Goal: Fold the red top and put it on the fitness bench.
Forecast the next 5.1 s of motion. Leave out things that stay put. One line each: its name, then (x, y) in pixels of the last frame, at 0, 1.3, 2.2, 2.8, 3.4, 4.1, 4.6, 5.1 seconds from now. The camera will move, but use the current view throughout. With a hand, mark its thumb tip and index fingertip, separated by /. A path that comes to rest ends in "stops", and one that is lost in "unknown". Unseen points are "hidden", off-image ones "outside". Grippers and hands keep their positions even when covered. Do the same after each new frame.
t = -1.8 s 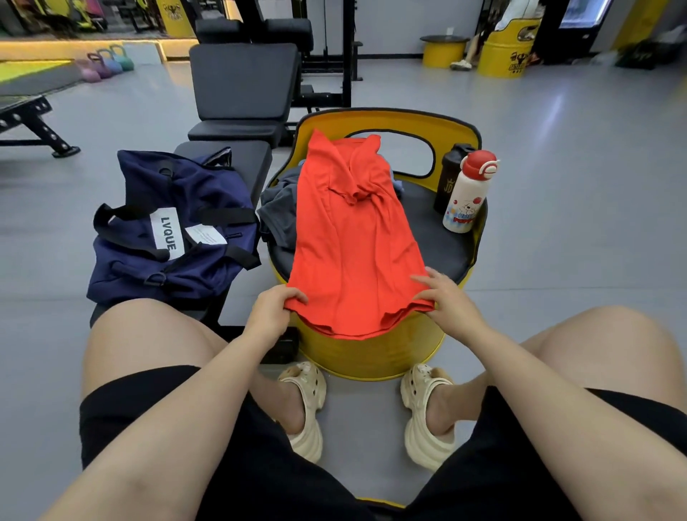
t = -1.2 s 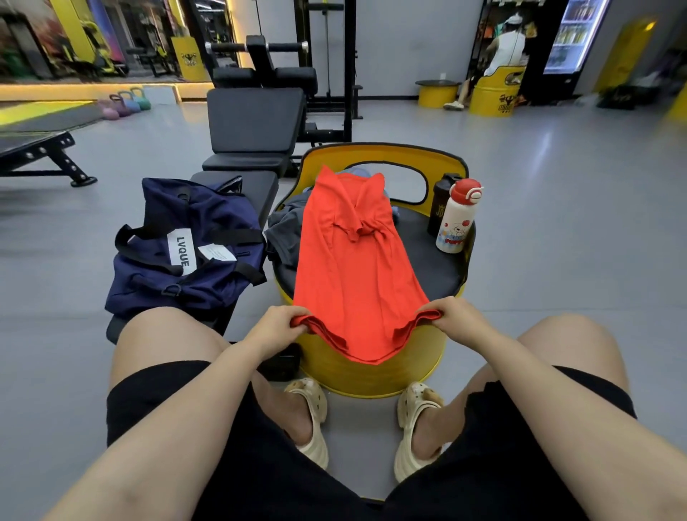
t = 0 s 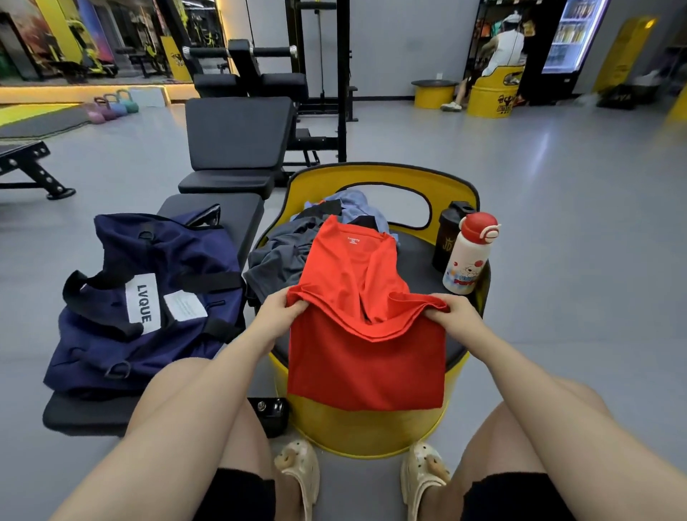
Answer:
red top: (365, 322) (357, 301) (349, 270) (346, 295) (333, 301) stops
left hand: (309, 296)/(312, 286) (325, 227)/(322, 225) (295, 215)/(293, 213) (285, 224)/(281, 228) (272, 235)/(265, 238) (311, 251)/(304, 238) (286, 257)/(279, 244) (322, 283)/(319, 273)
right hand: (421, 310)/(413, 306) (389, 246)/(388, 247) (410, 212)/(409, 206) (403, 223)/(402, 220) (367, 226)/(369, 229) (322, 251)/(323, 239) (352, 250)/(359, 235) (332, 276)/(332, 260)

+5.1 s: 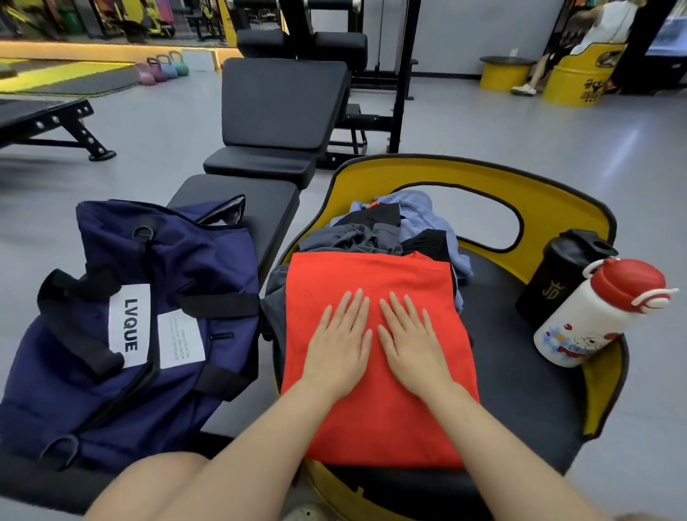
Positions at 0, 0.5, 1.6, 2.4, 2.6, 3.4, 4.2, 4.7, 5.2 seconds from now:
red top: (374, 358) (374, 358) (374, 358) (376, 356) (376, 358) (383, 375) (406, 499) (400, 445) (388, 406)
left hand: (367, 333)/(362, 311) (317, 369)/(311, 332) (332, 443)/(327, 398) (292, 451)/(322, 416) (303, 451)/(324, 425) (287, 456)/(305, 435) outside (294, 427)/(301, 420) (294, 365)/(294, 362)
right hand: (383, 328)/(382, 294) (428, 353)/(432, 320) (445, 431)/(459, 392) (476, 490)/(459, 443) (489, 488)/(463, 447) (503, 477)/(482, 455) outside (513, 416)/(506, 420) (462, 347)/(461, 354)

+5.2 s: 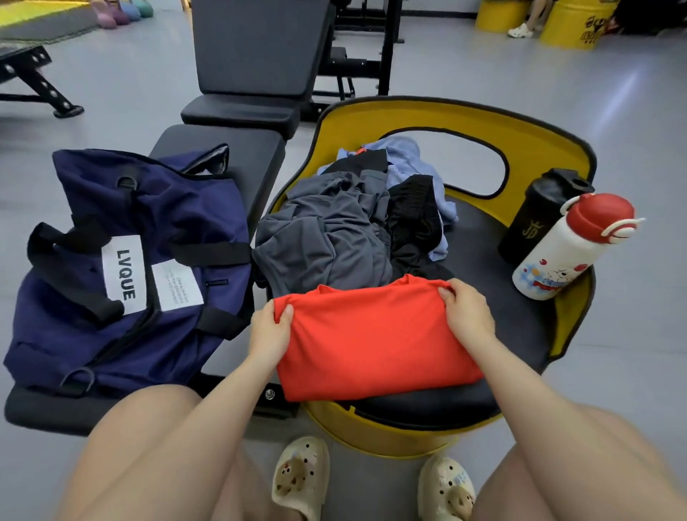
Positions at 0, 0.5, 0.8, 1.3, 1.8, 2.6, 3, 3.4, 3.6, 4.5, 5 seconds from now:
red top: (376, 338) (384, 347) (427, 360) (431, 355) (428, 356) (422, 357) (415, 356) (433, 353) (454, 360) (462, 351) (479, 356)
left hand: (288, 306)/(288, 305) (309, 303)/(303, 308) (352, 302)/(348, 314) (360, 305)/(342, 284) (415, 350)/(410, 314) (347, 345)/(321, 332) (338, 331)/(342, 331) (384, 319)/(376, 319) (422, 333)/(423, 326) (430, 308)/(435, 318) (512, 365)/(499, 337)
right hand: (445, 284)/(444, 291) (443, 308)/(454, 309) (504, 322)/(512, 323) (499, 313)/(516, 302) (448, 344)/(447, 313) (431, 347)/(433, 313) (413, 350)/(418, 317) (408, 341)/(416, 318) (428, 304)/(423, 329) (460, 315)/(463, 331) (509, 345)/(501, 349)

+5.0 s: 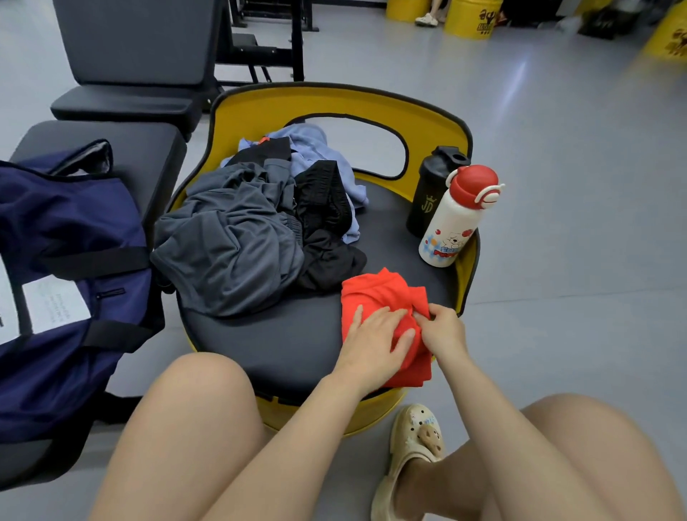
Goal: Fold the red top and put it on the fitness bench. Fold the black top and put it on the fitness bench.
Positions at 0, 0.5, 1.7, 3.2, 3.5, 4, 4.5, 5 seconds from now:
red top: (386, 325) (387, 326) (379, 310) (409, 275) (399, 280) stops
black top with white sleeve stripes: (231, 238) (231, 238) (231, 238) (231, 238) (231, 238) (229, 236) (214, 231) (154, 165)
left hand: (413, 328)/(403, 305) (361, 363)/(388, 314) (358, 311)/(348, 285) (392, 280)/(386, 258) (334, 249)/(334, 220) (229, 252)/(235, 238) (212, 204)/(212, 200) outside
right hand: (415, 311)/(409, 316) (389, 322)/(409, 319) (373, 294)/(378, 271) (402, 272)/(409, 252) (356, 259)/(363, 236) (264, 257)/(276, 233) (239, 225)/(254, 211) outside

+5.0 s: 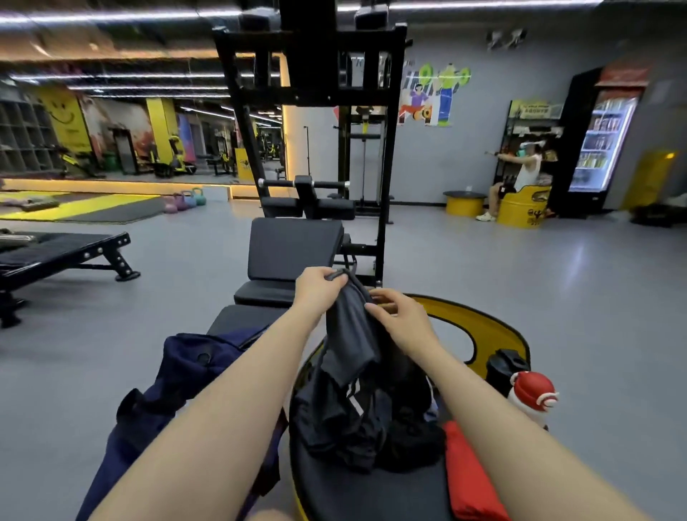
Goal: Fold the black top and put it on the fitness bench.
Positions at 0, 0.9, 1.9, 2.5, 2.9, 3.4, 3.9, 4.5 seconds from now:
black top with white sleeve stripes: (346, 376) (406, 295) (410, 289) (422, 286) (420, 282) (406, 288) (399, 290) (402, 296)
left hand: (344, 273)/(346, 282) (378, 131)/(387, 134) (412, 128)/(416, 140) (354, 197)/(365, 193) (338, 149)/(351, 149) (343, 164)/(355, 169) (317, 128)/(324, 126) (322, 132)/(323, 143)
right hand: (366, 304)/(366, 294) (429, 145)/(384, 138) (435, 131)/(431, 133) (492, 92)/(482, 98) (506, 108)/(497, 124) (496, 121)/(491, 140) (492, 165)/(500, 175) (515, 162)/(516, 172)

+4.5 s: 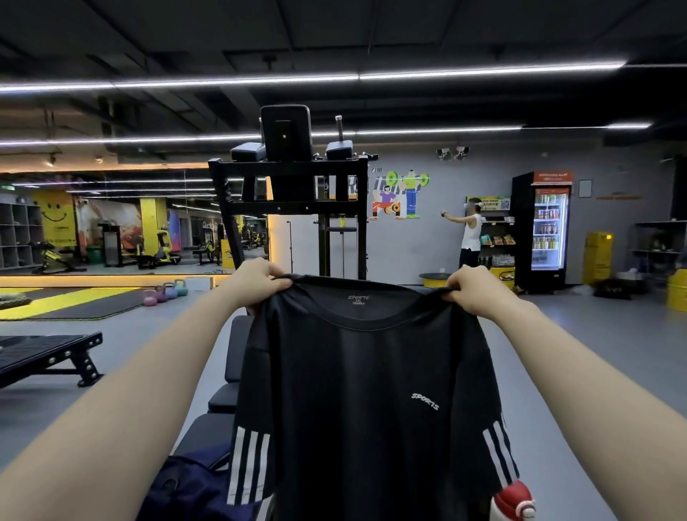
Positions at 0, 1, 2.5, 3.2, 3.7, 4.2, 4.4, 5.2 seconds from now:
black top with white sleeve stripes: (365, 414) (363, 410) outside (370, 514) outside outside outside outside
left hand: (291, 277)/(292, 283) (304, 275)/(296, 281) (327, 342)/(324, 342) (315, 373)/(314, 377) (315, 399)/(313, 404) (321, 451)/(310, 428) (319, 495)/(308, 471) outside
right hand: (444, 294)/(447, 300) (416, 278)/(422, 288) (459, 347)/(477, 351) (399, 371)/(405, 374) (381, 398)/(386, 402) (374, 445)/(383, 438) (379, 477)/(387, 460) outside

